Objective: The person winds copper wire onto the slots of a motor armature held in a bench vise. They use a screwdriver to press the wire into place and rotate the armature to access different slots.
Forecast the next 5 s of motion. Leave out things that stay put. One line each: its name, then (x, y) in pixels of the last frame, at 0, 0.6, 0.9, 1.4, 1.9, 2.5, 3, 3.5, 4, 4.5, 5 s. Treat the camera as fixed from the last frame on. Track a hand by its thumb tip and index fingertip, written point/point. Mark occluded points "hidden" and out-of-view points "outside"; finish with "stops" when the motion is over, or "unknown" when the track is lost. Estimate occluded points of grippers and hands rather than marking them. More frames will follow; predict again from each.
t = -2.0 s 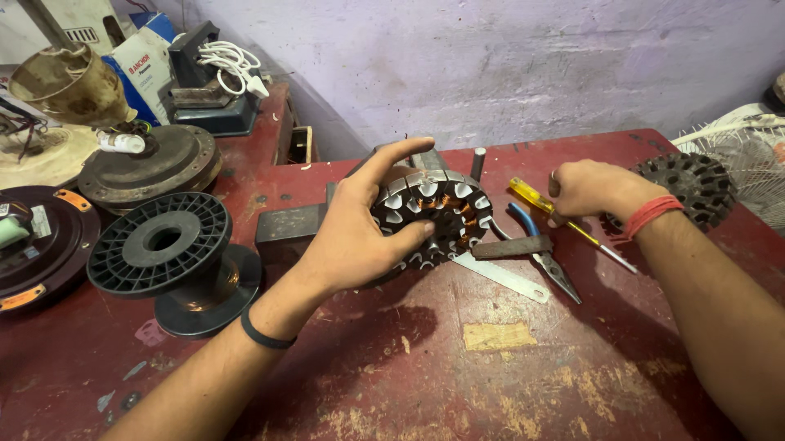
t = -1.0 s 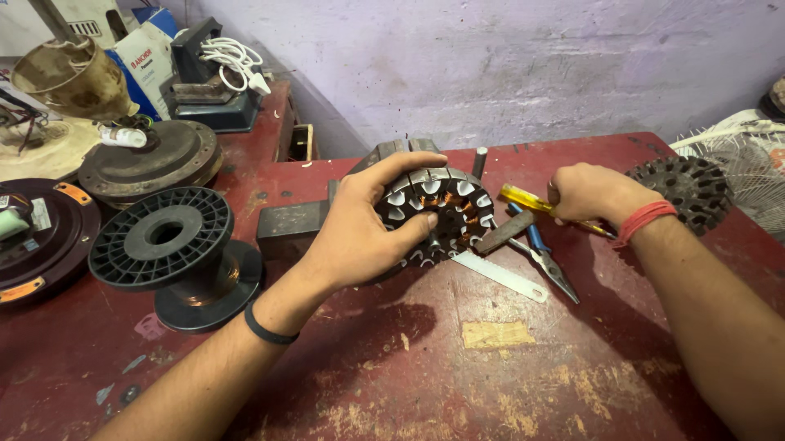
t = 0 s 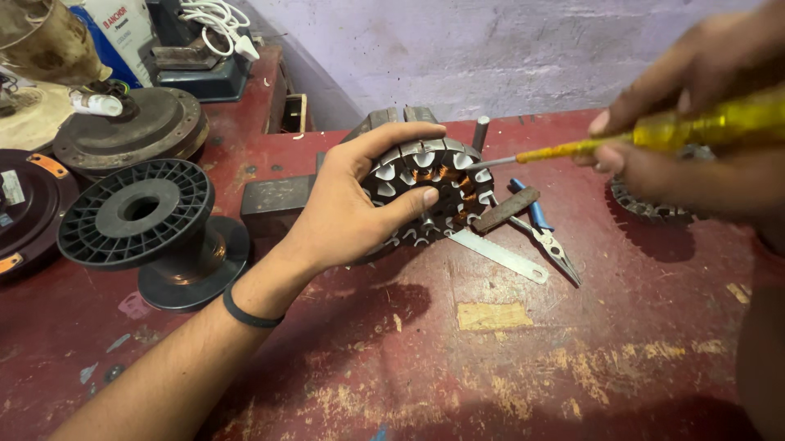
yellow screwdriver: (632, 138) (634, 91) (635, 103) (614, 196) (644, 82) (627, 153) (633, 83) (618, 167) (612, 69) (622, 131) (623, 134)
left hand: (433, 196)/(442, 135) (434, 198)/(445, 135) (434, 199)/(443, 135) (432, 198)/(442, 134) (432, 198)/(442, 134) (435, 200)/(444, 135) (437, 199)/(446, 135) (434, 197)/(443, 134) (435, 198)/(448, 132) (437, 198)/(445, 134) (447, 177)/(443, 145)
right hand: (608, 142)/(669, 142) (626, 87)/(671, 41) (628, 103)/(683, 47) (571, 187)/(624, 197) (610, 97)/(602, 87) (586, 162)/(584, 170) (599, 96)/(588, 97) (560, 155)/(563, 156) (605, 64)/(590, 88) (596, 141)/(597, 150) (624, 119)/(619, 127)

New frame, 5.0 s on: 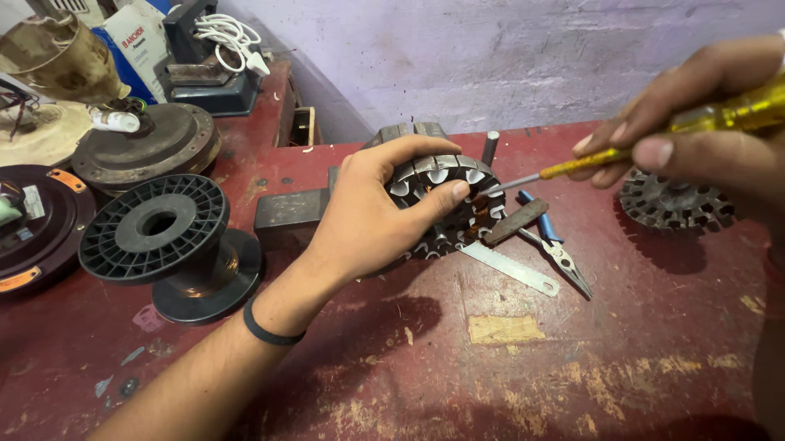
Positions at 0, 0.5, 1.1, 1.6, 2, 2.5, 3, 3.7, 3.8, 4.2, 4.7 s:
yellow screwdriver: (638, 147) (640, 137) (625, 208) (664, 140) (661, 188) (655, 230) (667, 210) (646, 132) (639, 130) (624, 139) (589, 106)
left hand: (461, 190)/(455, 158) (458, 191)/(456, 160) (464, 191)/(462, 152) (464, 196)/(465, 151) (453, 209)/(462, 189) (450, 208)/(461, 181) (456, 212)/(473, 192) (452, 192)/(455, 125) (451, 192)/(453, 131) (451, 191)/(457, 139) (454, 191)/(461, 143)
right hand: (639, 133)/(633, 140) (618, 137)/(621, 144) (599, 193)/(604, 224) (638, 166)/(628, 172) (617, 182)/(629, 178) (625, 219)/(633, 196) (681, 203)/(665, 191) (635, 133)/(614, 117) (620, 134)/(604, 119) (591, 150)/(595, 120) (557, 138)/(525, 115)

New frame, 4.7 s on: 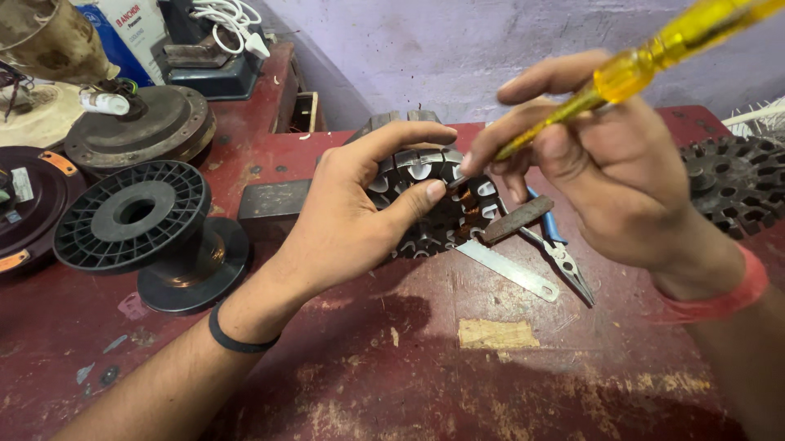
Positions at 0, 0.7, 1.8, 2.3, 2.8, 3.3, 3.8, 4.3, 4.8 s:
yellow screwdriver: (595, 96) (608, 204) (614, 146) (612, 130) (616, 186) (598, 137) (598, 227) (613, 179) (573, 98)
right hand: (556, 133)/(521, 105) (566, 210)/(537, 201) (593, 157)/(564, 140) (591, 142)/(570, 138) (615, 189)/(580, 175) (559, 145)/(542, 133) (566, 220)/(557, 193) (612, 179)/(585, 152) (525, 127)/(513, 127)

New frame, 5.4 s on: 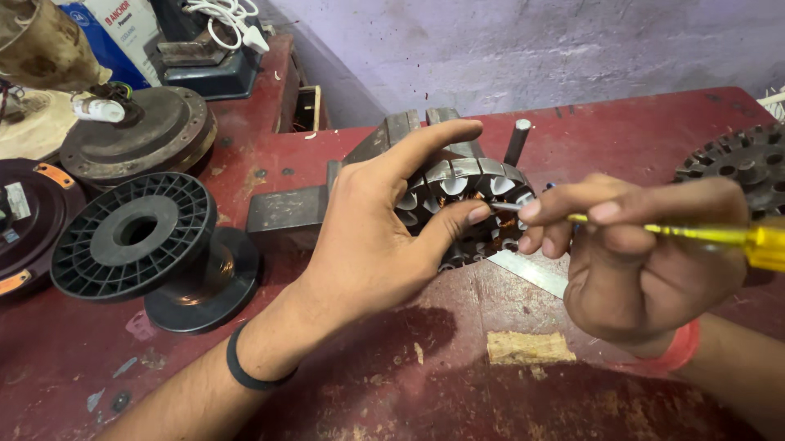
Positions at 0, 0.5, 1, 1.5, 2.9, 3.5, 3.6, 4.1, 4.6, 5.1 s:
yellow screwdriver: (656, 229) (681, 154) (656, 101) (659, 102) (628, 96) (735, 82) (710, 94) (683, 135) (678, 195) (673, 137)
left hand: (480, 210)/(479, 127) (477, 207)/(475, 129) (474, 207)/(474, 130) (475, 203)/(473, 130) (478, 211)/(478, 116) (476, 208)/(471, 119) (477, 204)/(470, 120) (470, 212)/(459, 100) (473, 210)/(465, 109) (471, 210)/(464, 113)
right hand: (625, 233)/(615, 193) (681, 158)/(634, 144) (622, 111)/(586, 117) (628, 111)/(588, 124) (547, 151)/(532, 153) (700, 111)/(637, 110) (672, 115)/(624, 108) (659, 143)/(619, 136) (674, 204)/(621, 183) (658, 144)/(615, 136)

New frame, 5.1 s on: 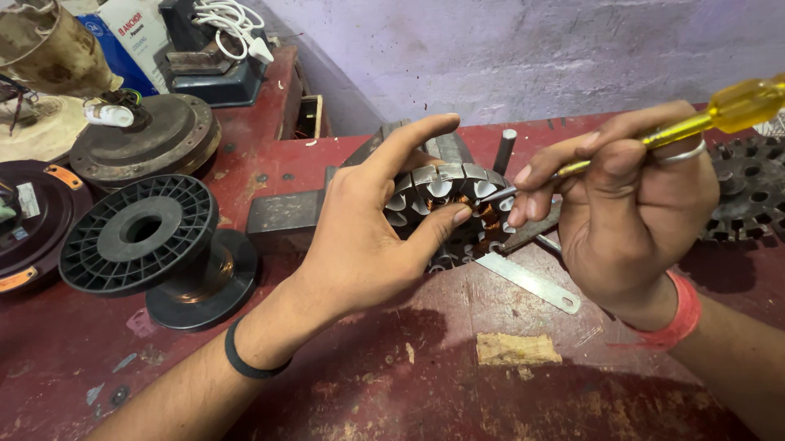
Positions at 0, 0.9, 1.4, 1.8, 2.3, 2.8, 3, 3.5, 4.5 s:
yellow screwdriver: (644, 143) (651, 161) (670, 154) (687, 180) (696, 198) (696, 170) (686, 167) (655, 132) (657, 134)
left hand: (460, 211)/(453, 119) (460, 211)/(456, 120) (446, 222)/(476, 191) (449, 227)/(476, 201) stops
right hand: (630, 150)/(593, 142) (624, 172)/(597, 155) (629, 170)/(601, 154) (632, 195)/(607, 171) (637, 210)/(618, 184) (652, 165)/(626, 155) (631, 164)/(608, 153) (610, 137)/(574, 158) (598, 134)/(570, 163)

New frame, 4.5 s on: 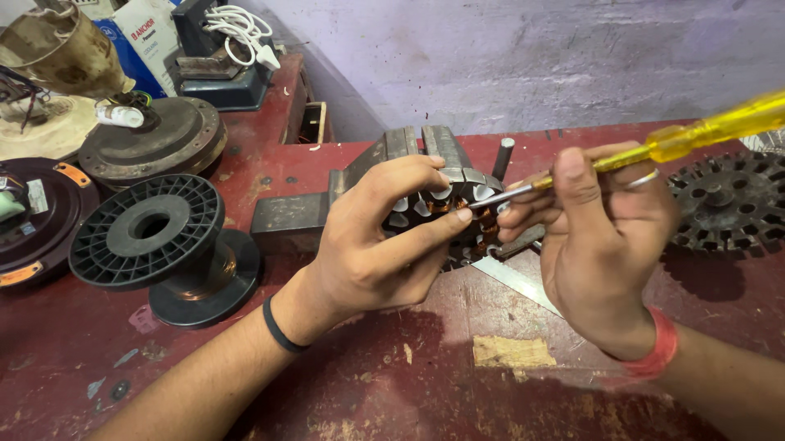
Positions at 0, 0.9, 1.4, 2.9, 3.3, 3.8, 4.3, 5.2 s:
yellow screwdriver: (632, 156) (628, 159) (630, 175) (645, 220) (652, 218) (653, 174) (659, 215) (657, 221)
left hand: (448, 235)/(469, 211) (445, 234)/(467, 214) (445, 234)/(467, 214) (456, 228)/(474, 206) (452, 225)/(481, 213) (442, 231)/(476, 213) (456, 236)/(474, 213) (467, 219)/(458, 145)
right hand: (580, 153)/(556, 179) (593, 149)/(567, 173) (601, 163)/(581, 178) (569, 211)/(566, 194) (611, 208)/(599, 192) (611, 181)/(602, 164) (595, 216)/(595, 195) (582, 208)/(594, 192)

